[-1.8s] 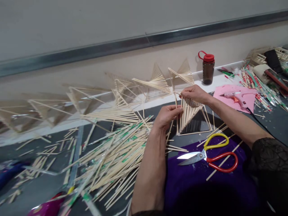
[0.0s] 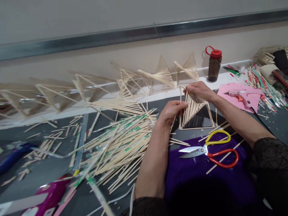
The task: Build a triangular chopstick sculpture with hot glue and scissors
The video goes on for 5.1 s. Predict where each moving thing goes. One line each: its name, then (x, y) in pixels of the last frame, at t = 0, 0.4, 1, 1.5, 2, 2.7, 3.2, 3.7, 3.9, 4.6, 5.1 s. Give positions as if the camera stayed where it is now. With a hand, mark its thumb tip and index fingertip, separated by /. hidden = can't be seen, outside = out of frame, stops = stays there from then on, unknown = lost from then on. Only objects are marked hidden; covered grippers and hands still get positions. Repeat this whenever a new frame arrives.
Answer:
single wooden chopstick: (185, 102) (185, 102) (182, 107) (182, 108) (182, 109) (182, 105) stops
left hand: (191, 105)/(188, 108) (191, 105)/(188, 108) (188, 105)/(188, 104) (186, 119)/(186, 117) (187, 118)/(186, 118) (187, 120)/(185, 118) (186, 119)/(184, 118) (187, 118)/(185, 118) (187, 118)/(185, 117) (186, 118)/(185, 118) (187, 118)/(185, 121)
right hand: (186, 87)/(185, 94) (185, 88)/(185, 95) (196, 79)/(195, 85) (214, 103)/(211, 103) (213, 112)/(209, 111) (191, 90)/(188, 90) (187, 92)/(184, 90) (185, 89)/(184, 91) stops

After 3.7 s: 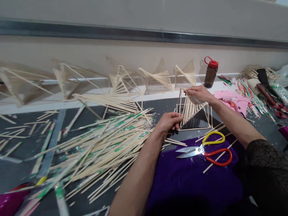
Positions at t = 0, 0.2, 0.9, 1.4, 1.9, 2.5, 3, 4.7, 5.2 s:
pink hot glue gun: (233, 101) (233, 101) (233, 101) (233, 101) (233, 101) (233, 101) (233, 101) (231, 101) (236, 87)
right hand: (185, 92)/(184, 94) (185, 91)/(184, 94) (186, 91)/(185, 95) (186, 91)/(185, 95) (186, 91)/(185, 95) (186, 90)/(186, 96) (186, 92)/(184, 94) (234, 106)/(238, 109) (235, 94)/(236, 96)

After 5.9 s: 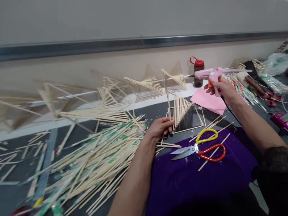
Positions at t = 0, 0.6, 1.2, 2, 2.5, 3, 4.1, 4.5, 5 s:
pink hot glue gun: (212, 76) (192, 85) (190, 85) (189, 86) (189, 86) (189, 86) (215, 97) (214, 97) hidden
right hand: (211, 83)/(208, 81) (191, 89)/(192, 90) (187, 88)/(190, 90) (187, 90)/(190, 92) (188, 90)/(191, 92) (188, 91)/(190, 92) (215, 98)/(216, 101) (215, 100)/(219, 105) (180, 90)/(178, 91)

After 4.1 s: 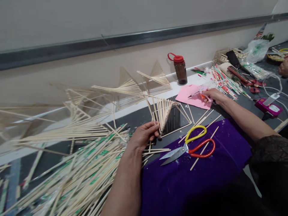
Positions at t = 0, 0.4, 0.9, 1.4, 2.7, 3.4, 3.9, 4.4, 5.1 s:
right hand: (201, 93)/(202, 96) (202, 96)/(206, 100) (160, 91)/(158, 92) (150, 95)/(153, 100) unknown

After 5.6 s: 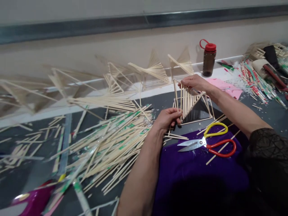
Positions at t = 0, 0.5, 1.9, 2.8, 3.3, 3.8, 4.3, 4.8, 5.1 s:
left hand: (184, 114)/(181, 114) (183, 114)/(182, 116) (187, 115)/(187, 117) (191, 116)/(191, 114) (192, 114)/(191, 115) (193, 115)/(191, 116) stops
right hand: (178, 82)/(181, 88) (177, 81)/(180, 86) (180, 76)/(180, 84) (204, 120)/(200, 120) (194, 119)/(196, 122) (195, 119)/(196, 123) (194, 118)/(196, 123) (197, 79)/(196, 81) (182, 84)/(183, 84)

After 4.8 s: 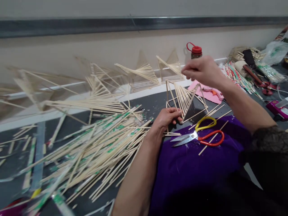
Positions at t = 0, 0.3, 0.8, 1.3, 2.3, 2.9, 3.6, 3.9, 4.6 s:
right hand: (184, 76)/(184, 78) (171, 82)/(172, 83) (169, 85)/(170, 87) stops

